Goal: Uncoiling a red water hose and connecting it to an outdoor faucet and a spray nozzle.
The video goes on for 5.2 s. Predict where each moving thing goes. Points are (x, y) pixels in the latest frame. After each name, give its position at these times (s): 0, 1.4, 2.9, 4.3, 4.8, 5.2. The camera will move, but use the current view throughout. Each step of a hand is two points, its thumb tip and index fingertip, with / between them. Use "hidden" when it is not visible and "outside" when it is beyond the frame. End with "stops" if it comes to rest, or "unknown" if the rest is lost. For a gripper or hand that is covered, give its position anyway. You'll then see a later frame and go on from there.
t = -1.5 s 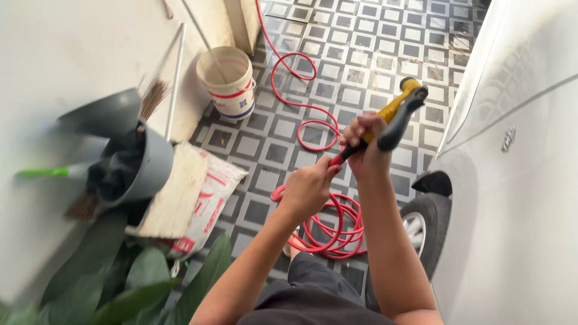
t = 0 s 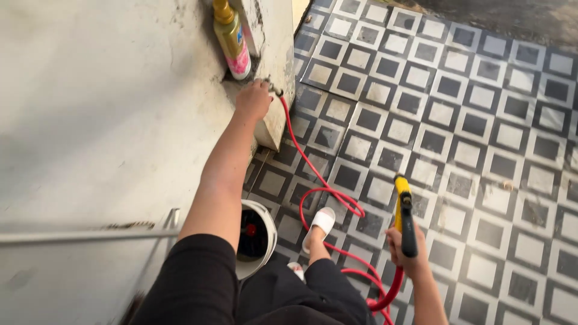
yellow and black spray nozzle: (405, 213) (384, 152) (321, 91) (323, 102) (347, 114) (366, 114)
red water hose: (348, 203) (341, 150) (341, 145) (343, 151) (319, 162) (332, 158)
left hand: (271, 99)/(265, 90) (274, 86)/(258, 79) (302, 83)/(330, 89) (323, 108)/(330, 97) (357, 131)/(344, 120) (347, 121)/(334, 109)
right hand: (387, 232)/(392, 231) (368, 167)/(373, 165) (313, 114)/(325, 99) (324, 131)/(321, 118) (328, 146)/(340, 124) (351, 130)/(354, 119)

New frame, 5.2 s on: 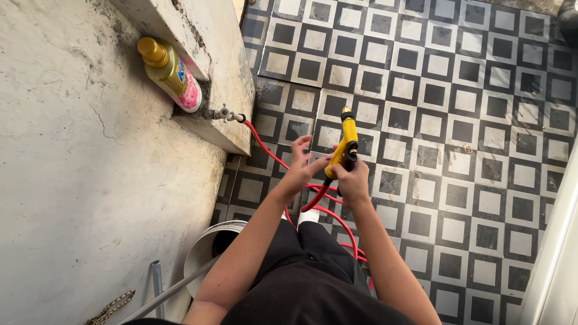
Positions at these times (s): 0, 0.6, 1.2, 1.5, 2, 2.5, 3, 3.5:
yellow and black spray nozzle: (346, 144) (368, 146) (373, 132) (356, 135) (369, 136) (384, 151) (408, 145) (497, 238)
red water hose: (318, 197) (324, 199) (332, 204) (333, 205) (342, 204) (350, 219) (386, 254) outside
left hand: (329, 162)/(310, 139) (273, 189)/(260, 179) (300, 184)/(298, 176) (345, 177)/(347, 173) (348, 173)/(350, 178) (354, 186)/(356, 185) (381, 177)/(382, 181) (459, 252)/(453, 258)
right hand: (333, 165)/(333, 150) (352, 167)/(353, 151) (355, 145)/(355, 143) (352, 160)/(341, 139) (362, 147)/(358, 135) (388, 160)/(388, 155) (481, 253)/(473, 242) outside

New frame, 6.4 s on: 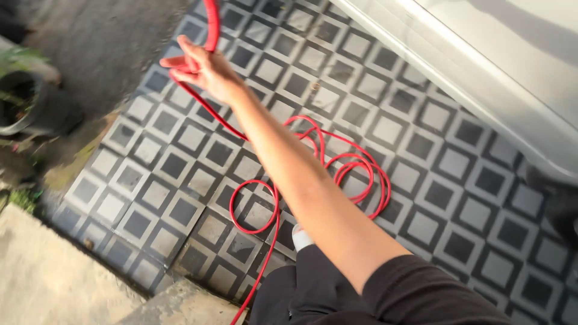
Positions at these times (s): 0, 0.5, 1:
red water hose: (321, 153) (318, 159) (347, 160)
right hand: (183, 38)/(200, 66) (296, 99)/(300, 98) (371, 134)/(364, 121)

